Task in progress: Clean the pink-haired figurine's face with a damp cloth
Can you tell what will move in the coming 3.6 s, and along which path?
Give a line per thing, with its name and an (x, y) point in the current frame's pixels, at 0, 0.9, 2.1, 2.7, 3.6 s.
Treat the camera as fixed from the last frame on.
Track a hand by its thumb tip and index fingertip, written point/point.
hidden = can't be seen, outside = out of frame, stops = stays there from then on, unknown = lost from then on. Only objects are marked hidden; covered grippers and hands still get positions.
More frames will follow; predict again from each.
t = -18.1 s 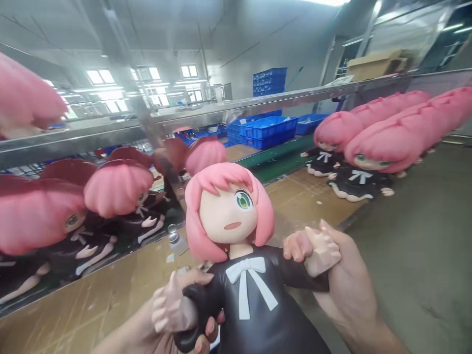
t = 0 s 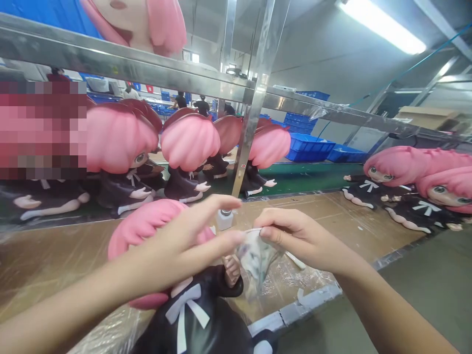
white cloth with green stains: (257, 258) (286, 251) (284, 268) (271, 257) (285, 259)
left hand: (244, 236)/(242, 209) (299, 242)/(281, 216) (280, 204)/(268, 224) (283, 197)/(272, 211) (289, 203)/(274, 215)
right hand: (260, 230)/(255, 240) (283, 230)/(279, 234) (292, 229)/(283, 232) (287, 234)/(289, 222) (294, 226)/(285, 231)

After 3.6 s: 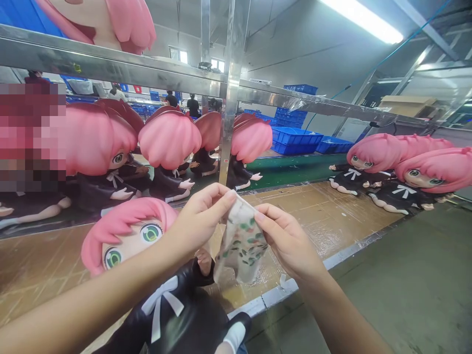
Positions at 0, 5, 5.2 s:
pink-haired figurine in black dress: (156, 290) (176, 285) (177, 287)
white cloth with green stains: (242, 244) (183, 243) (181, 241)
left hand: (243, 191)/(235, 204) (205, 259)/(207, 237) (200, 261)/(208, 235)
right hand: (253, 213)/(248, 219) (184, 253)/(173, 237) (183, 254)/(171, 235)

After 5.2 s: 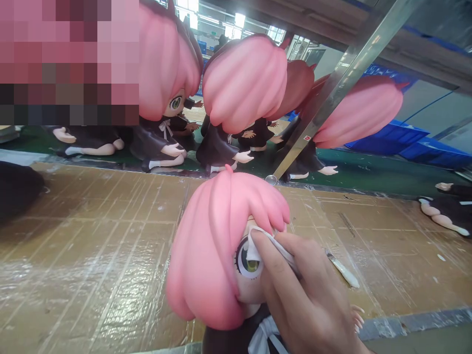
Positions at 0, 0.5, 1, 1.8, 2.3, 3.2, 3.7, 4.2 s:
pink-haired figurine in black dress: (243, 300) (239, 300) (238, 300) (237, 301) (238, 301) (237, 317) (236, 333) (236, 333)
white cloth with green stains: (267, 246) (261, 243) (262, 243) (263, 242) (265, 245) (310, 294) outside (281, 348)
right hand: (263, 262)/(258, 234) (257, 262)/(253, 234) (257, 255)/(251, 230) (265, 256)/(249, 229) (274, 257)/(250, 231) (322, 260)/(303, 290) (316, 278)/(315, 326) (266, 296)/(255, 294)

